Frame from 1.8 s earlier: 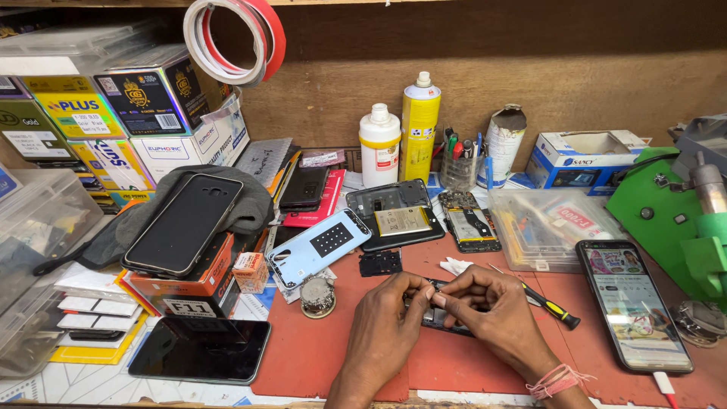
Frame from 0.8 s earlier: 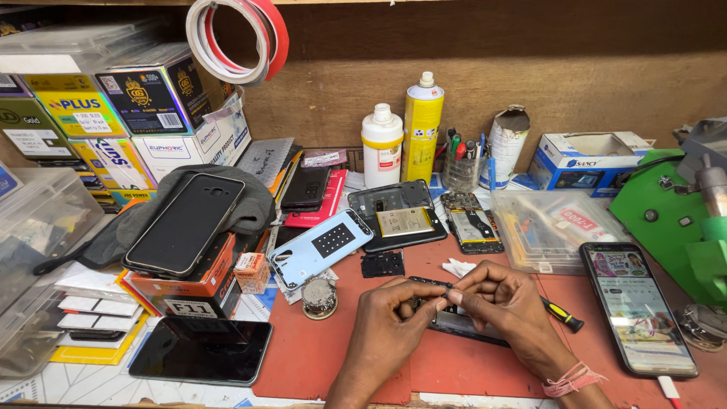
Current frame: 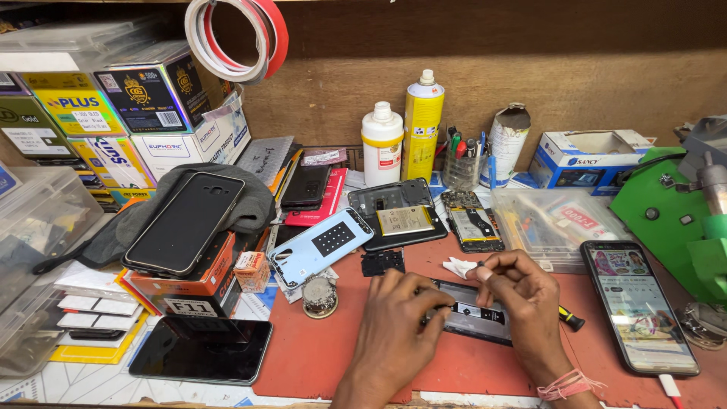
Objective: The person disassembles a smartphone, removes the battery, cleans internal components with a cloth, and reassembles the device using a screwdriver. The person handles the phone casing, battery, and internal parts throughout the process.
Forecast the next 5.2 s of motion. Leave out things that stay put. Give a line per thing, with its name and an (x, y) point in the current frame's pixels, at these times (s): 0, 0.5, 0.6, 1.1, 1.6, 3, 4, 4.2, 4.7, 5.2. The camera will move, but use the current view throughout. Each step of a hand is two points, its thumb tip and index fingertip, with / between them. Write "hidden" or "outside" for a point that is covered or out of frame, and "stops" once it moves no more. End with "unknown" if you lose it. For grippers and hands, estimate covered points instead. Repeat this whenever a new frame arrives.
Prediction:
tiny black camera module: (473, 273) (471, 273) (471, 270) (450, 282) (451, 283) stops
left hand: (445, 314)/(447, 305) (460, 314)/(463, 307) (459, 314)/(462, 309) (438, 285)/(436, 276) (444, 287)/(443, 278) (443, 288)/(440, 291) (445, 299)/(448, 279) (449, 300)/(448, 283) (447, 299)/(444, 286) (443, 290)/(441, 287)
right hand: (485, 273)/(482, 271) (483, 274)/(474, 275) (481, 273)/(473, 271) (462, 286)/(460, 282) (457, 286)/(454, 284) (456, 295)/(452, 287) stops

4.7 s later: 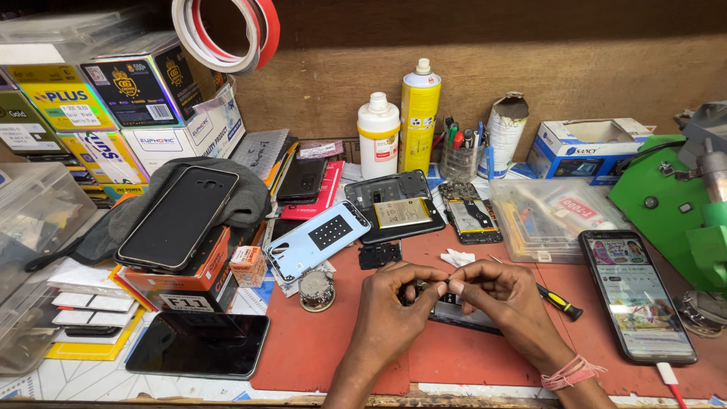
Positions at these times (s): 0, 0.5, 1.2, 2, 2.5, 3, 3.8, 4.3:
left hand: (444, 290)/(441, 277) (440, 282)/(438, 278) (440, 281)/(436, 285) (442, 292)/(440, 273) (446, 290)/(444, 271) (448, 293)/(446, 276) (446, 292)/(445, 275) (404, 272)/(411, 249)

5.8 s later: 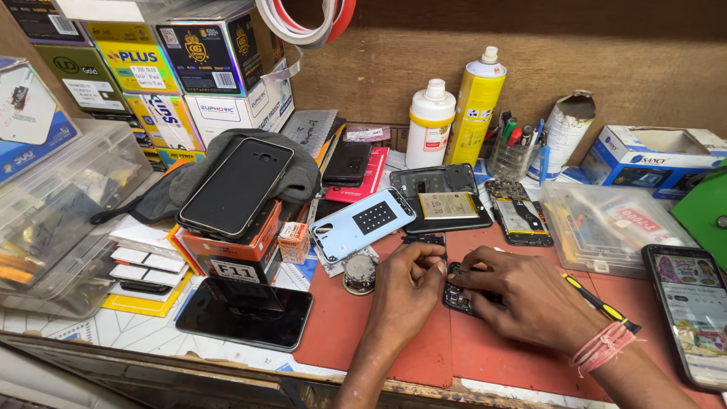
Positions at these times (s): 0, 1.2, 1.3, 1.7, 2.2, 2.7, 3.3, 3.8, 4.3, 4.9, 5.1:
opened smartphone with exposed circuit board: (491, 295) (508, 297) (510, 297) (513, 299) (516, 301) (516, 301) (516, 303) (519, 304) (527, 304) stops
left hand: (441, 265)/(441, 249) (442, 283)/(448, 278) (444, 282)/(448, 276) (442, 283)/(451, 278) (442, 284)/(450, 276) (443, 285)/(450, 277) (441, 286)/(449, 280) (446, 286)/(452, 271) (462, 282)/(456, 280) stops
right hand: (478, 299)/(452, 282) (476, 295)/(465, 279) (477, 296)/(465, 278) (478, 294)/(467, 283) (481, 297)/(466, 283) (483, 305)/(467, 280) (484, 305)/(466, 279) (482, 320)/(487, 260) (474, 327)/(491, 250) (476, 326)/(485, 255) (480, 295)/(500, 257)

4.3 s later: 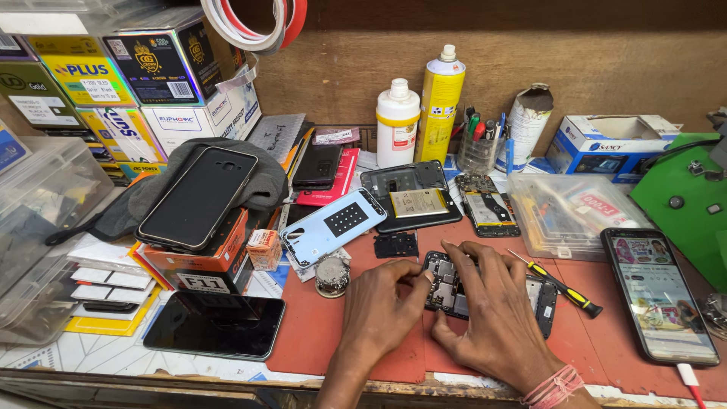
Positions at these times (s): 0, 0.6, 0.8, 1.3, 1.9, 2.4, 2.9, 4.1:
right hand: (440, 319)/(450, 243) (441, 318)/(445, 248) (444, 287)/(461, 248) (432, 283)/(462, 260) (425, 310)/(450, 245) (424, 309)/(449, 243) (425, 308)/(447, 245) (431, 304)/(451, 245)

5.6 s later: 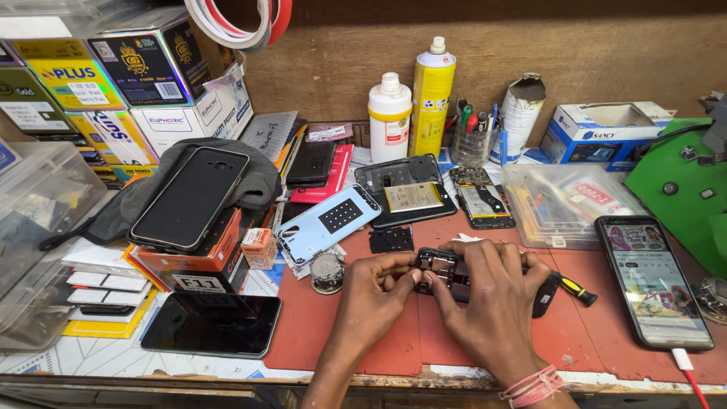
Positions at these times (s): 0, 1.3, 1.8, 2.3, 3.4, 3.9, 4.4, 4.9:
left hand: (416, 277)/(420, 260) (426, 278)/(427, 264) (423, 277)/(430, 265) (426, 277)/(427, 267) (384, 249)/(397, 244) (393, 268)/(395, 257) (414, 275)/(420, 265) (429, 285)/(436, 277)
right hand: (429, 278)/(453, 246) (437, 287)/(445, 241) (437, 288)/(446, 238) (438, 287)/(450, 234) (455, 301)/(478, 234) (449, 312)/(464, 247) (448, 308)/(466, 244) (446, 306)/(469, 247)

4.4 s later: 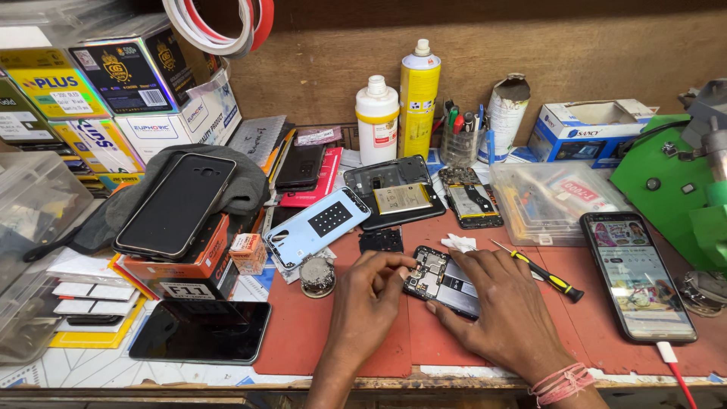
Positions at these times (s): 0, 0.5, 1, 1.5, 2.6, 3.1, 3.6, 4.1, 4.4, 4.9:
opened smartphone with exposed circuit board: (462, 287) (463, 287) (466, 289) (462, 277) (456, 275) stops
left hand: (402, 276)/(408, 266) (417, 286)/(424, 277) (414, 279)/(417, 269) (424, 280)/(412, 259) (416, 279)/(415, 258) stops
right hand: (437, 308)/(453, 244) (434, 306)/(456, 247) (436, 309)/(451, 243) (436, 298)/(463, 239) (436, 308)/(424, 268) (435, 307)/(430, 260) (436, 311)/(426, 278) (435, 316)/(425, 275) (435, 319)/(423, 275) (434, 318)/(423, 269)

